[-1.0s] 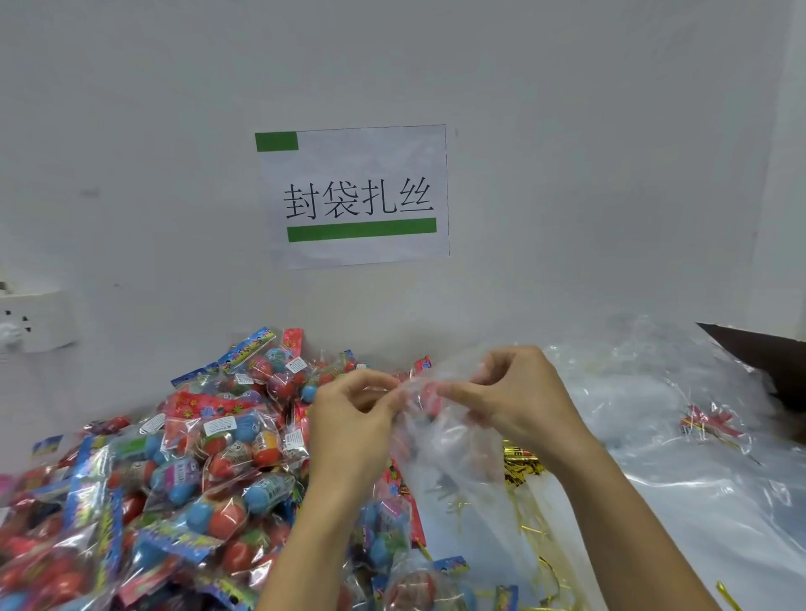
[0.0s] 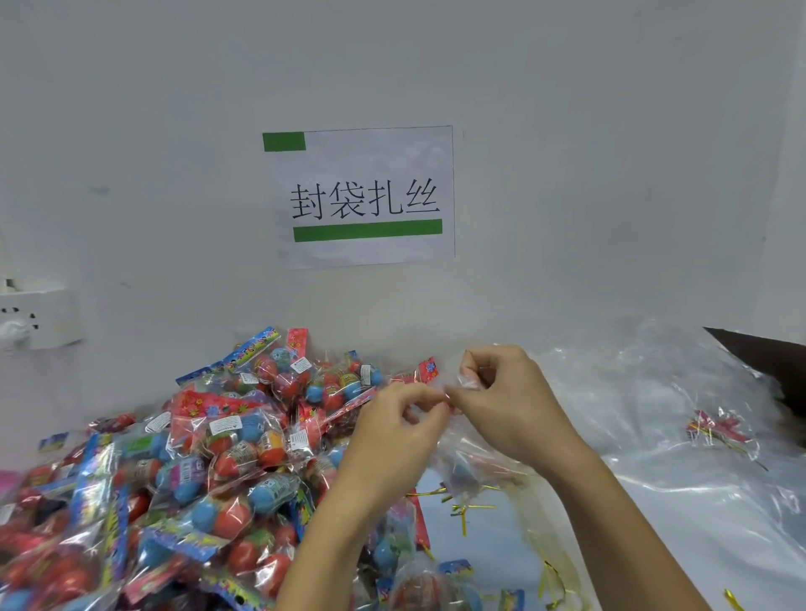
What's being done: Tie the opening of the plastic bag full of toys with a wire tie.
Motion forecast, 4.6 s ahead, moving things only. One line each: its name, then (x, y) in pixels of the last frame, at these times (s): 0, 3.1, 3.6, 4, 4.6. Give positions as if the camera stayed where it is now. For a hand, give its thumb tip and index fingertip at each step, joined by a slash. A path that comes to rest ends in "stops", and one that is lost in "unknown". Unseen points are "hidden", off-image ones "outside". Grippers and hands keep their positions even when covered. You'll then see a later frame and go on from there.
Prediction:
clear plastic bag: (479, 460) (436, 456) (466, 410) (420, 423) (303, 386)
left hand: (443, 398)/(466, 399) (444, 385)/(463, 385) (432, 366)/(400, 331) (367, 377)/(387, 387) (208, 384)/(212, 375)
right hand: (460, 387)/(482, 400) (473, 387)/(476, 397) (521, 370)/(527, 377) (430, 375)/(445, 369) (398, 488)/(413, 472)

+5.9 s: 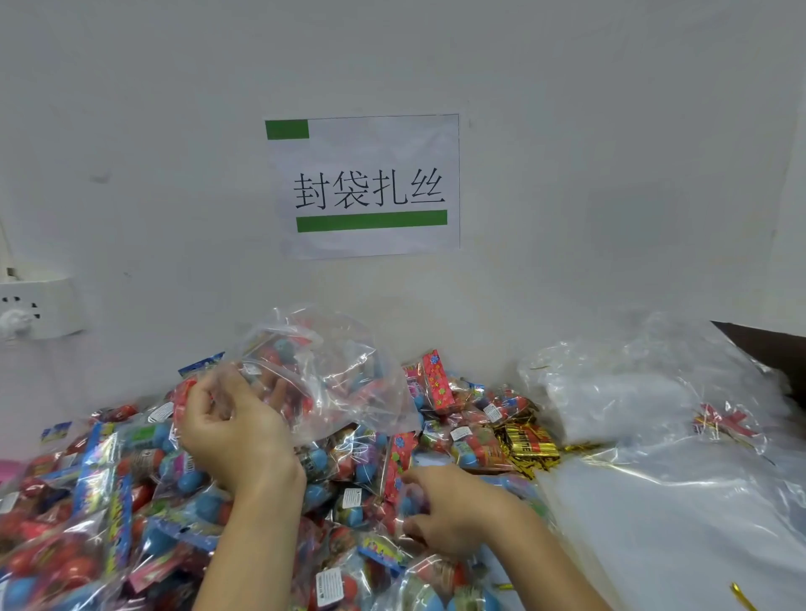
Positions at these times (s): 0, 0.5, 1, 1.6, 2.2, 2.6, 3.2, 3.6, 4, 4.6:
clear plastic bag: (325, 374) (324, 376) (331, 379) (334, 382) (348, 381) (350, 381) (351, 381) (351, 384) (353, 385) (395, 410)
bunch of toy egg packets with blue headers: (519, 491) (519, 491) (500, 511) (469, 484) (502, 497) (503, 528) (489, 501) (498, 473) (496, 477) (514, 469)
left hand: (224, 369)/(229, 363) (224, 370)/(232, 364) (237, 370)/(248, 362) (253, 368)/(263, 359) (273, 362)/(289, 357) (272, 361)/(287, 357) (275, 361)/(292, 359) (277, 361)/(292, 358) (277, 364)/(292, 355) (338, 357)/(355, 362)
right hand: (405, 516)/(400, 466) (459, 445)/(469, 422) (494, 453)/(505, 452) (483, 498)/(505, 468) (515, 471)/(498, 440) (472, 467)/(497, 429) (514, 464)/(523, 457) (543, 454)/(519, 409) (525, 445)/(514, 466) (498, 459)/(513, 402)

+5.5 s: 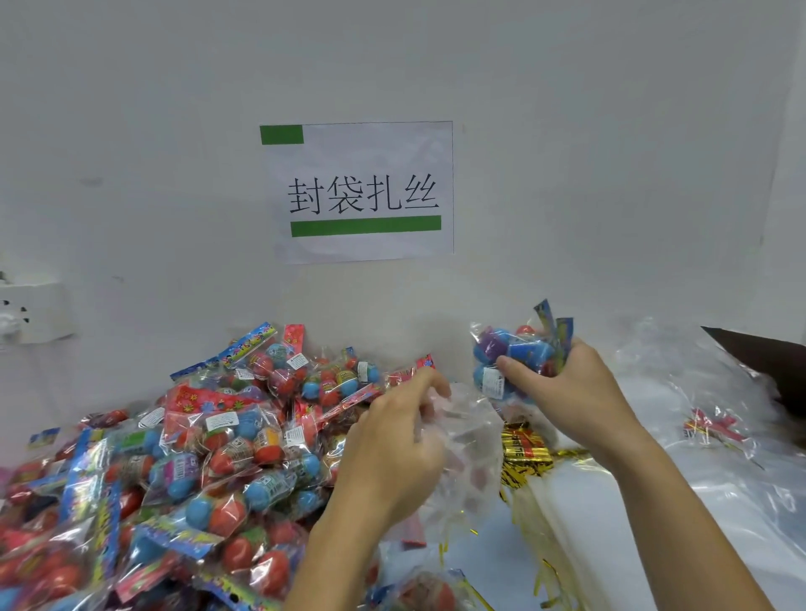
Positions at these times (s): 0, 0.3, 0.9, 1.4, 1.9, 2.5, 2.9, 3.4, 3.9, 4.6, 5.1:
clear plastic bag: (453, 466) (438, 476) (436, 484) (419, 472) (426, 451) (439, 467) (433, 454) (411, 424) (345, 392) (409, 426) (427, 433)
bunch of toy egg packets with blue headers: (519, 357) (470, 357) (451, 367) (514, 339) (466, 413) (461, 423) (455, 414) (556, 342) (538, 360) (465, 426) (478, 396)
left hand: (427, 441)/(451, 401) (435, 375)/(432, 365) (429, 372)/(420, 388) (397, 373)/(367, 435) (384, 381)/(389, 403) (404, 405)/(414, 404) (392, 371)/(399, 386) (331, 352)/(358, 362) (287, 375)/(313, 359) (353, 399)/(356, 360) (418, 384)/(411, 378)
right hand: (496, 357)/(511, 342) (445, 378)/(458, 344) (441, 378)/(443, 360) (512, 334)/(482, 319) (454, 398)/(430, 396) (455, 417)/(432, 404) (451, 428)/(453, 406) (534, 336)/(523, 337) (528, 341)/(513, 345) (450, 425)/(487, 437) (467, 379)/(473, 395)

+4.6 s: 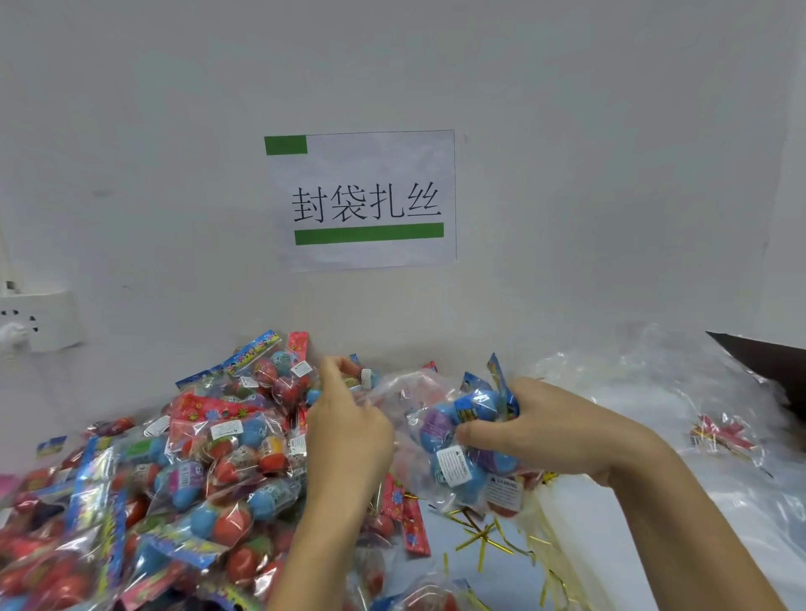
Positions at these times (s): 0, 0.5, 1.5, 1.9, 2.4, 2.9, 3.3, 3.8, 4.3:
clear plastic bag: (413, 435) (431, 442) (429, 442) (433, 464) (433, 447) (511, 454) (498, 440) (486, 432) (489, 416)
bunch of toy egg packets with blue headers: (469, 435) (481, 405) (447, 404) (436, 429) (453, 412) (469, 396) (473, 386) (468, 385) (464, 375)
left hand: (357, 408)/(360, 368) (422, 392)/(415, 386) (394, 384)/(403, 398) (417, 381)/(425, 390) (496, 398)/(508, 407) (447, 382)/(472, 357) (431, 387)/(436, 382) (375, 353)/(372, 360) (476, 448)/(455, 417)
right hand: (454, 434)/(491, 445) (470, 388)/(476, 404) (438, 422)/(449, 377) (421, 443)/(408, 417) (420, 455)/(399, 410) (433, 399)/(425, 401) (434, 373)/(440, 379) (459, 372)/(455, 370) (455, 365)/(443, 356)

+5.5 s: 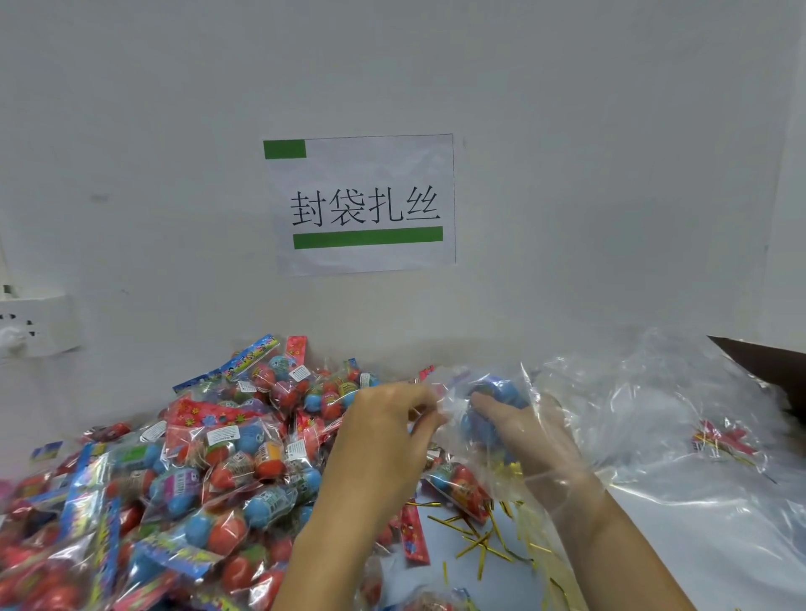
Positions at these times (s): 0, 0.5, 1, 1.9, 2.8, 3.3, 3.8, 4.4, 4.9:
clear plastic bag: (504, 441) (507, 451) (506, 464) (493, 485) (483, 461) (484, 464) (456, 490) (442, 512) (440, 506)
bunch of toy egg packets with blue headers: (489, 409) (484, 418) (486, 439) (492, 506) (490, 509) (501, 504) (464, 501) (440, 507) (450, 538)
left hand: (445, 405)/(444, 420) (500, 430)/(491, 374) (512, 427)/(522, 429) (457, 403)/(469, 409) (404, 384)/(419, 392) (416, 417)/(428, 426) (393, 403)/(414, 388) (351, 377)/(382, 400) (350, 435)/(375, 434)
right hand: (468, 394)/(473, 394) (467, 415)/(471, 414) unknown

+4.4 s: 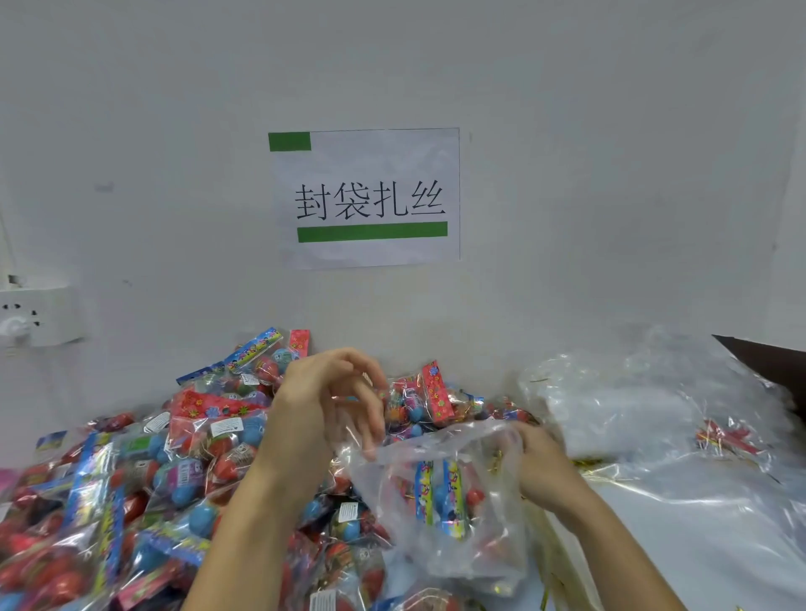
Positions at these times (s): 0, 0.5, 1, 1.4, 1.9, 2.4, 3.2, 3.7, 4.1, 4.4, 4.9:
bunch of toy egg packets with blue headers: (443, 500) (453, 531) stops
red-header packet of blue toy eggs: hidden hidden hidden hidden (359, 435) (332, 341) (398, 283) (395, 306) (437, 330) (445, 339) (440, 334)
red-header packet of red toy eggs: (510, 413) (510, 413) (500, 423) (505, 415) (505, 366) (514, 325) (423, 331) (392, 359) (444, 368) (428, 367) (431, 376)
left hand: (355, 370)/(386, 393) (353, 428)/(378, 428) (375, 516)/(380, 492) (356, 467)/(368, 443) (360, 442)/(375, 412) (323, 350)/(312, 334) (400, 306)/(368, 269) (349, 314)/(362, 288) (402, 319)/(414, 279) (430, 331)/(385, 290) (409, 312)/(425, 312)
right hand: (497, 437)/(480, 436) (456, 497)/(470, 488) (486, 445)/(493, 435) (507, 422)/(495, 422) (530, 384)/(515, 382) (550, 333)/(540, 332) (414, 327)/(412, 298) (434, 346)/(413, 332) (461, 308)/(433, 318) (444, 336)/(431, 335) (425, 341)/(416, 322)

